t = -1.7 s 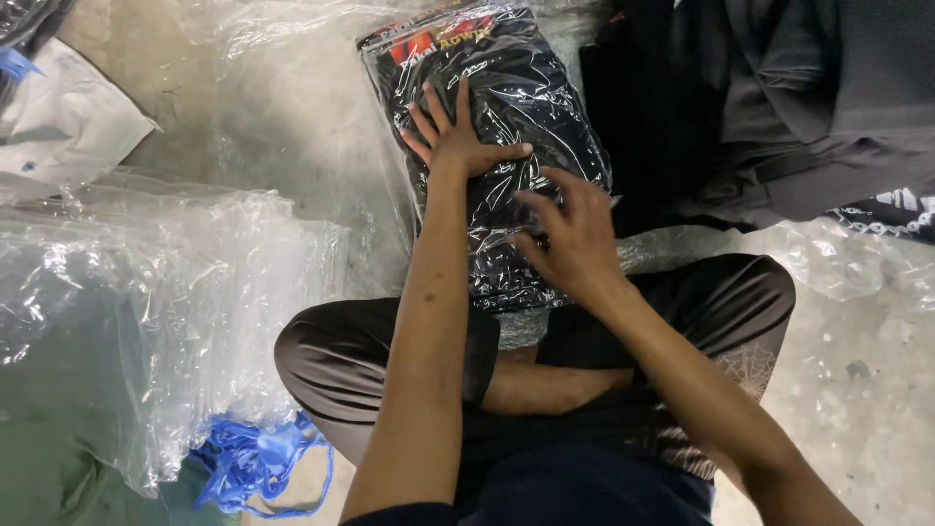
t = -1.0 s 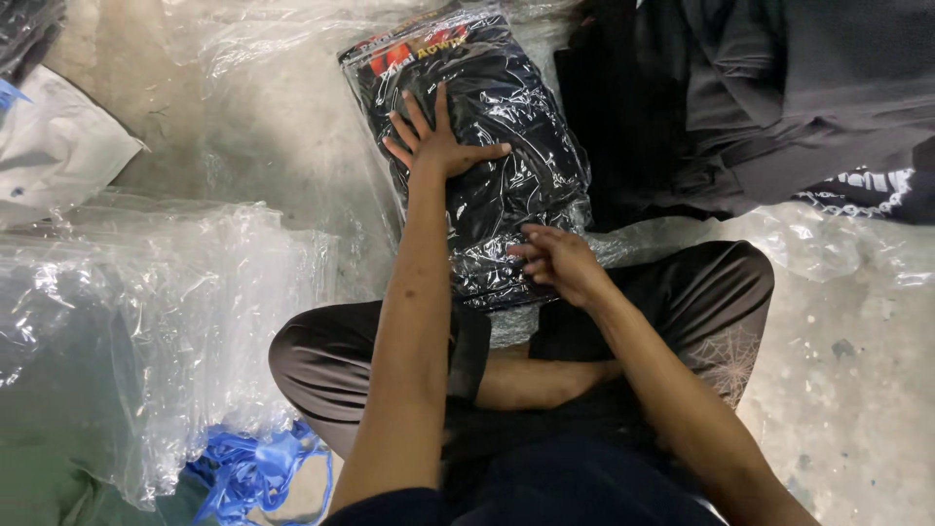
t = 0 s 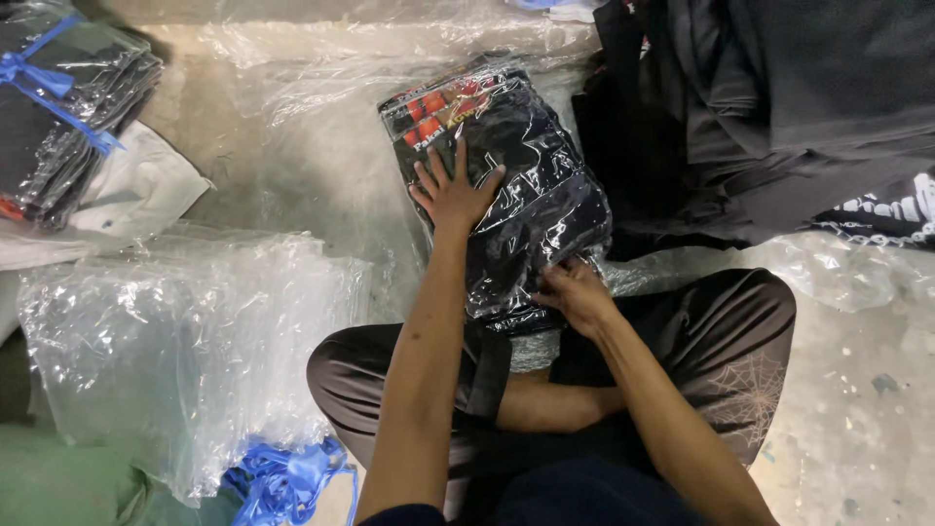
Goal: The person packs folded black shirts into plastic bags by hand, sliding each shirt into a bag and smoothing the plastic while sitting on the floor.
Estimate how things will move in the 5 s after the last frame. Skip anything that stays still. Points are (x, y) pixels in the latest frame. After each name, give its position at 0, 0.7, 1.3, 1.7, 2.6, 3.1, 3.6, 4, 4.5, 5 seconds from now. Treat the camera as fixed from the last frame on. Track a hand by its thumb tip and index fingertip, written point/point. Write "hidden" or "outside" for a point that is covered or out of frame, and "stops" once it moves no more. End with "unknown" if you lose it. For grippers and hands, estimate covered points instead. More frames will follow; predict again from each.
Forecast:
black printed shirt: (504, 197) (616, 340) (858, 7) (824, 23) (794, 93) stops
clear plastic bag: (497, 190) (494, 193) (511, 200) (511, 200) (496, 201) (474, 210) (110, 374) (141, 352) (168, 331) hidden
black printed shirt: hidden hidden hidden hidden hidden (463, 185) (463, 185) (463, 185) (463, 185) (495, 161)
clear plastic bag: hidden hidden hidden hidden hidden hidden (475, 169) (475, 169) (475, 169) (494, 161)
left hand: (508, 177)/(462, 149) (492, 164)/(454, 144) (530, 221)/(485, 184) (530, 220)/(484, 182) (464, 305)/(452, 308) (431, 307)/(414, 285) outside (198, 328)/(152, 355) (172, 329)/(157, 348) (514, 215)/(487, 171)
right hand: (544, 276)/(548, 265) (692, 377)/(682, 352) outside (884, 85)/outside (595, 270)/(599, 267) (567, 262)/(576, 257) (198, 321)/(198, 300) (213, 326)/(230, 299) (524, 239)/(526, 232) (582, 224)/(599, 214)

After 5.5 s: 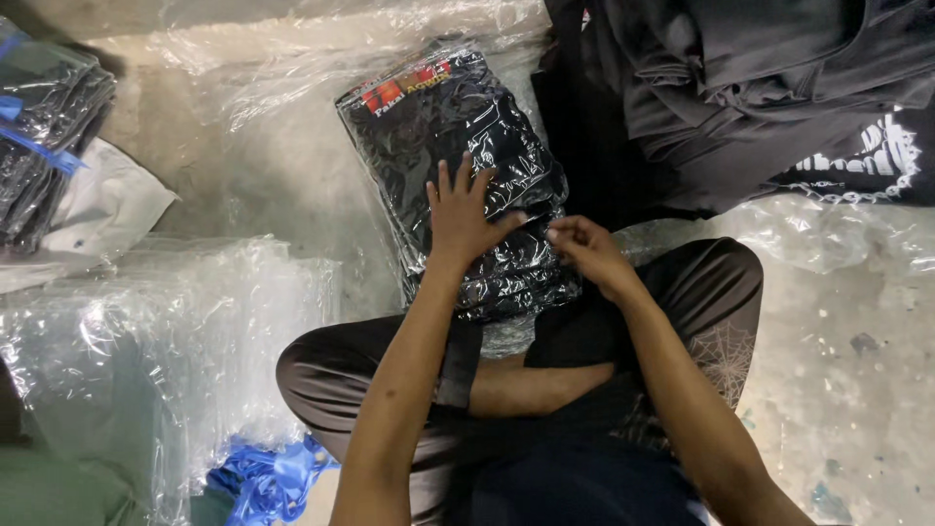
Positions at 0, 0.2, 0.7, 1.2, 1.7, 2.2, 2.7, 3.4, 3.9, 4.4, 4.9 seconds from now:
black printed shirt: (456, 161) (454, 164) (449, 108) (460, 175) (441, 174) (427, 95) (445, 157) stops
clear plastic bag: (456, 161) (454, 163) (449, 108) (460, 174) (442, 174) (427, 94) (446, 157) stops
left hand: (521, 230)/(502, 187) (506, 209)/(504, 191) (401, 248)/(429, 237) (452, 208)/(428, 173) (452, 215)/(418, 194) (342, 166)/(393, 154) (434, 168)/(392, 138) (457, 171)/(431, 140) stops
right hand: (549, 243)/(553, 232) (537, 248)/(539, 237) (525, 208)/(516, 198) (515, 258)/(547, 232) (531, 241)/(538, 227) (399, 260)/(388, 229) (549, 188)/(559, 175) (561, 193)/(564, 191) (562, 226)/(576, 193) (529, 273)/(508, 277) (456, 281)/(450, 240)

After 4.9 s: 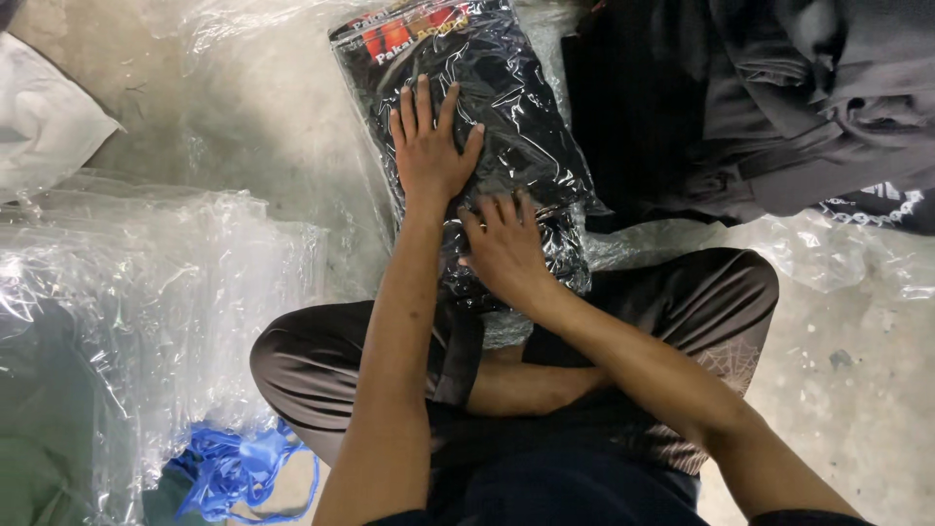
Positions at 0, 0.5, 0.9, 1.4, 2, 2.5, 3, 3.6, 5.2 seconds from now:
black printed shirt: (472, 124) (472, 124) (472, 124) (477, 133) (516, 189) (749, 166) outside (773, 50) (773, 50)
clear plastic bag: (472, 124) (472, 124) (474, 127) (470, 127) (477, 140) (476, 148) (476, 148) (476, 148) outside
left hand: (482, 132)/(457, 90) (485, 130)/(456, 88) (481, 129)/(451, 90) (481, 135)/(448, 99) (469, 116)/(440, 92) (504, 168)/(462, 128) (506, 179)/(459, 136) (472, 318)/(450, 247) outside
right hand: (466, 262)/(467, 217) (497, 282)/(473, 279) (525, 238)/(516, 234) (511, 207)/(513, 218) (575, 271)/(589, 289) outside outside (629, 285)/(639, 224) unknown

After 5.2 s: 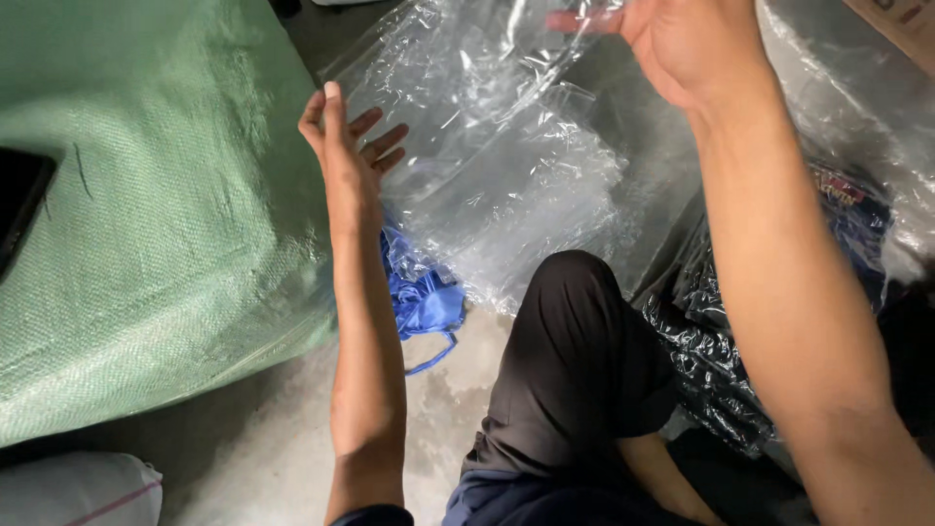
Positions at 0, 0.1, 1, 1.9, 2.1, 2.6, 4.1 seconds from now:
clear plastic bag: (460, 80) (459, 103) (477, 126) hidden hidden hidden hidden
black printed shirt: (833, 241) (833, 241) (833, 241) (826, 273) stops
clear plastic bag: (833, 241) (833, 241) (833, 241) (832, 274) (831, 270) (831, 272) (811, 271)
left hand: (330, 103)/(333, 101) (301, 116)/(289, 103) (505, 164)/(471, 136) (804, 351)/(816, 297) (843, 309)/(844, 262) (834, 305)/(844, 258) (808, 340)/(832, 259)

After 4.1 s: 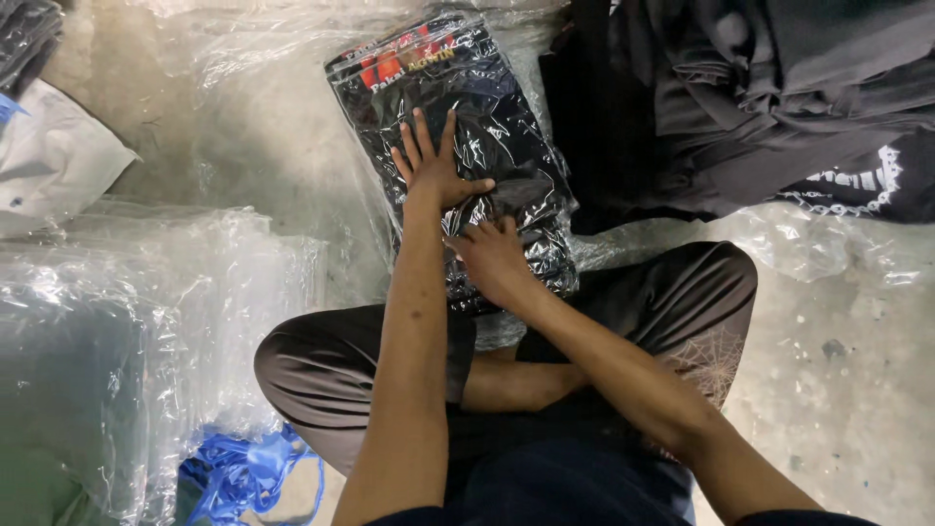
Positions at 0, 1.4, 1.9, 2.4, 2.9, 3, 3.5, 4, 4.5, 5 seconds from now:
black printed shirt: (456, 139) (495, 194) (848, 349) outside (780, 55) stops
clear plastic bag: (456, 139) (469, 170) (470, 172) (470, 172) (478, 171) (477, 169) (467, 157) (372, 159) (53, 354) (114, 307)
left hand: (499, 195)/(453, 120) (471, 158)/(443, 135) (477, 183)/(441, 147) (492, 210)/(447, 168) (486, 229)/(454, 181) (488, 296)/(463, 238) (435, 274)/(424, 276) (201, 381)/(201, 359) outside (157, 305)/(105, 330)
right hand: (461, 265)/(447, 251) (565, 267)/(569, 272) outside/(856, 231) outside (660, 262)/(663, 232) (645, 276)/(639, 233) (572, 224)/(586, 216) (424, 215)/(428, 207) (105, 331)/(111, 316) (539, 275)/(541, 263)

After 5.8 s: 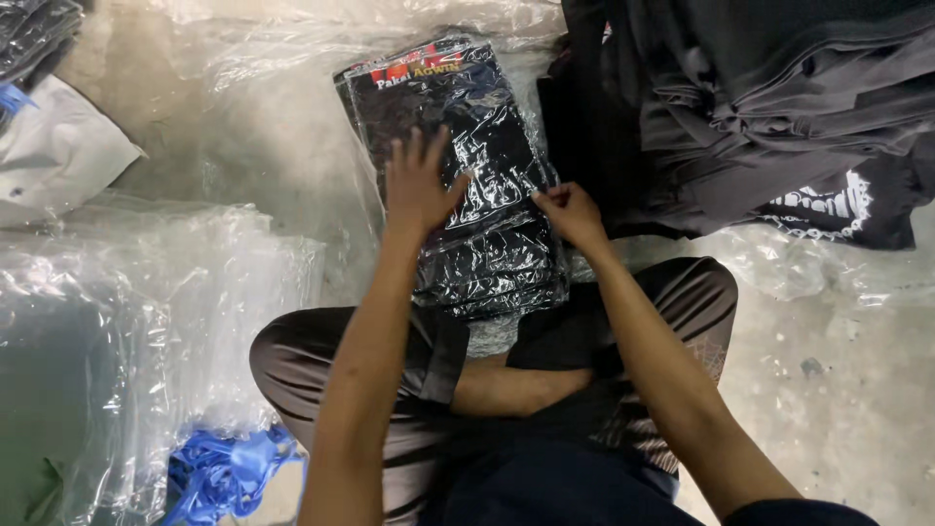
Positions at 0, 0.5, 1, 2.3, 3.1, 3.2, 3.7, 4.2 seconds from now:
black shirt in clear plastic bag: (450, 143) (466, 174) (436, 97) (453, 188) (466, 166) stops
left hand: (476, 187)/(442, 139) (527, 279)/(507, 202) (379, 191)/(370, 197) (472, 205)/(448, 172) (488, 186)/(450, 142) (493, 208)/(450, 141) stops
right hand: (533, 207)/(549, 206) (545, 221)/(549, 215) (501, 193)/(496, 187) (548, 253)/(558, 237) (574, 242)/(598, 215) (534, 251)/(545, 220) (522, 277)/(523, 249) (487, 297)/(487, 297)

